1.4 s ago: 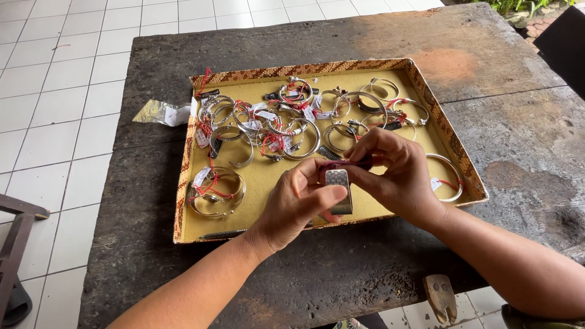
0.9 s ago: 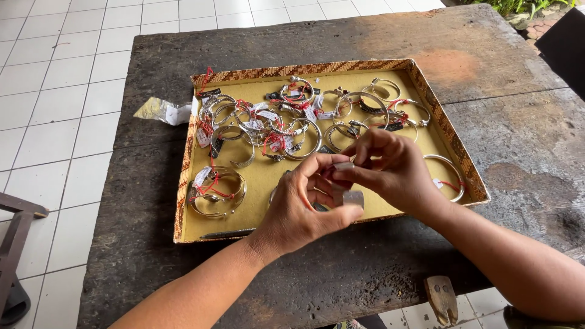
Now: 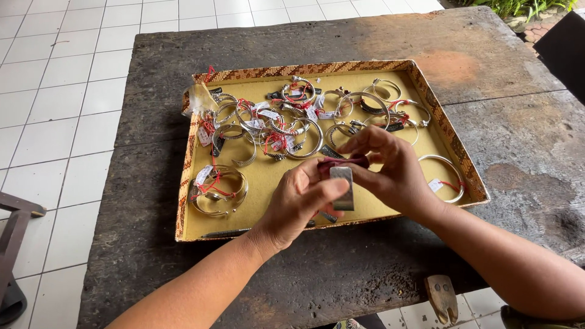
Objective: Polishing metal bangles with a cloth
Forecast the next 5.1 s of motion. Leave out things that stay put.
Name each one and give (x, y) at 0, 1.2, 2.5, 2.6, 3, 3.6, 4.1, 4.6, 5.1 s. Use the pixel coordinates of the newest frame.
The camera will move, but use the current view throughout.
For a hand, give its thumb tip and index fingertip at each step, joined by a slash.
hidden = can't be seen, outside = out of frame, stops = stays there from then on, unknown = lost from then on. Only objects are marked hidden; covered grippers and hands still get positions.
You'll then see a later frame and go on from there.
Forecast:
wide textured silver cuff bangle: (342, 187) (340, 185) (349, 188) (352, 189) (368, 185) (358, 192) (373, 198) (358, 194) (367, 188)
maroon polishing cloth: (344, 164) (333, 163) (350, 169) (346, 175) (342, 198) (350, 174) (334, 199) (353, 171) (350, 170)
left hand: (349, 185)/(350, 166) (349, 191)/(339, 155) (357, 210)/(358, 163) (360, 215)/(359, 162) (358, 203)/(394, 206) (366, 221)/(368, 161) (366, 221)/(396, 230) (364, 217)/(369, 165) (359, 202)/(384, 204)
right hand: (336, 168)/(344, 150) (324, 164)/(333, 181) (345, 173)/(370, 170) (343, 179)/(360, 172) (344, 205)/(338, 200) (350, 173)/(378, 170) (341, 211)/(337, 205) (348, 175)/(379, 173) (338, 192)/(348, 188)

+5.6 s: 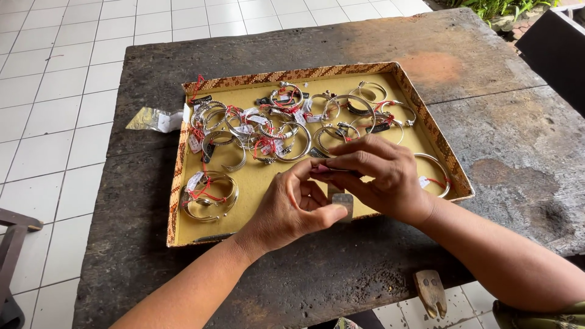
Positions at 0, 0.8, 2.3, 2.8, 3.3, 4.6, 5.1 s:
wide textured silver cuff bangle: (341, 198) (322, 179) (293, 171) (308, 175) (303, 172) (296, 171) (302, 168)
maroon polishing cloth: (329, 170) (356, 135) (317, 171) (332, 169) (329, 174) (321, 170) (318, 188)
left hand: (338, 213)/(335, 173) (316, 175)/(334, 155) (282, 151)/(300, 151) (294, 158)/(309, 161) (291, 154)/(303, 159) (306, 164)/(307, 157) (295, 156)/(307, 162)
right hand: (329, 170)/(329, 163) (349, 142)/(342, 145) (308, 172)/(316, 186) (328, 167)/(332, 186) (321, 184)/(328, 192) stops

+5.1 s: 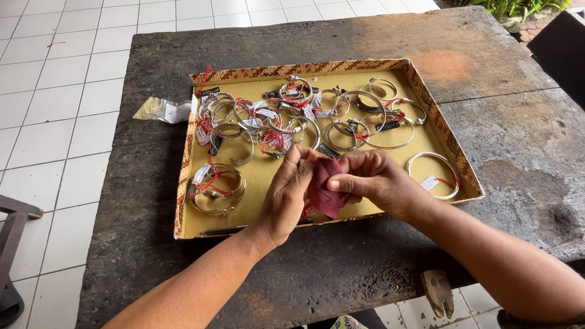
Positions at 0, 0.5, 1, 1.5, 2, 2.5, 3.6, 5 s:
wide textured silver cuff bangle: (312, 167) (319, 164) (313, 171) (316, 182) (313, 180) (315, 182) (321, 169) (327, 165)
maroon polishing cloth: (327, 186) (338, 142) (328, 174) (342, 187) (341, 191) (339, 191) (337, 179) (344, 174)
left hand: (306, 154)/(317, 161) (290, 144)/(299, 161) (294, 145)/(301, 160) (297, 146)/(306, 164) (300, 151)/(315, 168) (302, 151)/(317, 168) (319, 168)/(331, 177) (319, 170)/(333, 169)
right hand: (329, 184)/(335, 186) (351, 150)/(357, 149) (329, 183)/(332, 157) (328, 183)/(333, 190) (327, 189)/(337, 201) (326, 187)/(333, 201) (327, 194)/(337, 198) (338, 165)/(339, 182)

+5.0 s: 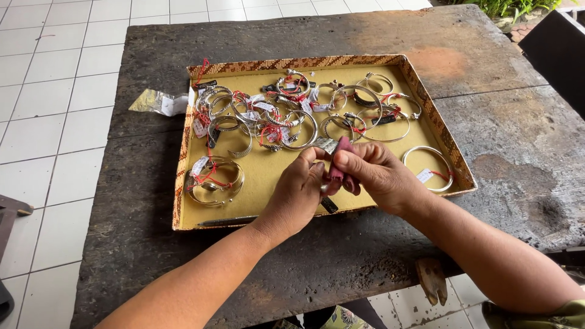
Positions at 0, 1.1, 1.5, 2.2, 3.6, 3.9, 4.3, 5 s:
wide textured silver cuff bangle: (325, 159) (312, 160) (319, 161) (316, 159) (312, 167) (312, 168) (315, 172) (313, 162)
maroon polishing cloth: (342, 167) (341, 173) (342, 175) (337, 175) (344, 156) (340, 171) (338, 177) (380, 119)
left hand: (317, 163)/(331, 162) (293, 132)/(335, 142) (330, 152)/(345, 142) (331, 156)/(343, 140) (299, 157)/(316, 143) (303, 156)/(321, 146) (308, 153)/(323, 149) (296, 152)/(309, 146)
right hand: (336, 158)/(337, 175) (314, 196)/(323, 185) (318, 178)/(332, 184) (317, 187)/(327, 189) (322, 200)/(322, 167) (313, 205)/(325, 171) (310, 213)/(324, 180) (368, 128)/(362, 118)

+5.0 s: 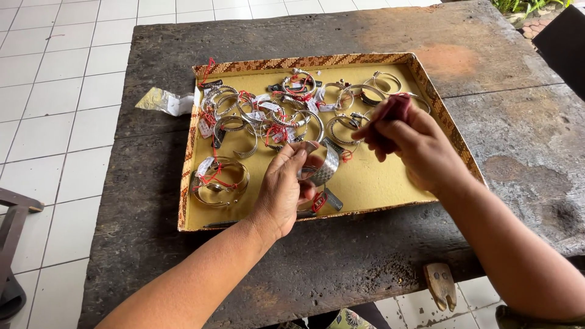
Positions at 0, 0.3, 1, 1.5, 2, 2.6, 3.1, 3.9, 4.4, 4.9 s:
wide textured silver cuff bangle: (320, 163) (315, 165) hidden hidden hidden (318, 166) (313, 164) (305, 160) (301, 157) (301, 155)
maroon polishing cloth: (389, 120) (347, 159) hidden hidden hidden hidden hidden hidden hidden hidden
left hand: (303, 152)/(316, 147) (302, 155)/(315, 149) (307, 156)/(314, 160) (317, 163)/(322, 167) (310, 155)/(317, 167) (310, 165)/(317, 171) (305, 160)/(319, 160) (307, 153)/(313, 160) (303, 158)/(315, 153) (302, 163)/(312, 161)
right hand: (377, 128)/(370, 118) (335, 159)/(329, 142) (294, 174)/(277, 150) (305, 195)/(279, 168) (316, 187)/(285, 171) (331, 152)/(299, 126) (318, 159)/(288, 139) (301, 179)/(293, 129) (307, 174)/(302, 129) (306, 172)/(307, 130)

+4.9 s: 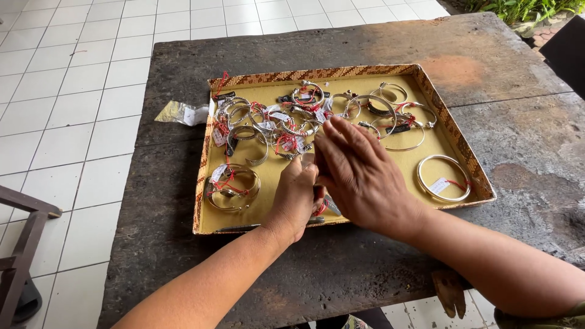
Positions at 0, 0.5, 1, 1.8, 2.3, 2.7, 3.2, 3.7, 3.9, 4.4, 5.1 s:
wide textured silver cuff bangle: (311, 163) (313, 164) (322, 172) (311, 165) (314, 169) (322, 173) (321, 171) (314, 164) stops
maroon polishing cloth: hidden hidden (330, 149) (326, 153) (324, 155) (339, 168) (336, 156) (330, 160) (336, 150) (336, 154) (346, 155)
left hand: (312, 170)/(321, 168) (312, 165)/(327, 168) (314, 167)/(328, 166) (314, 171)/(321, 168) (311, 176)/(325, 163) (326, 168)/(328, 175) (314, 175)/(322, 170) (318, 159)/(320, 172) (320, 166)/(321, 167) (317, 174)/(325, 161) (320, 162)/(326, 156)
right hand: (316, 178)/(317, 138) (314, 174)/(317, 133) (327, 160)/(313, 132) (320, 177)/(314, 133) (326, 172)/(318, 130) (338, 194)/(316, 154) (330, 164)/(307, 134) (321, 185)/(310, 134) (329, 162)/(313, 134) (317, 175)/(308, 135) (318, 175)/(316, 167)

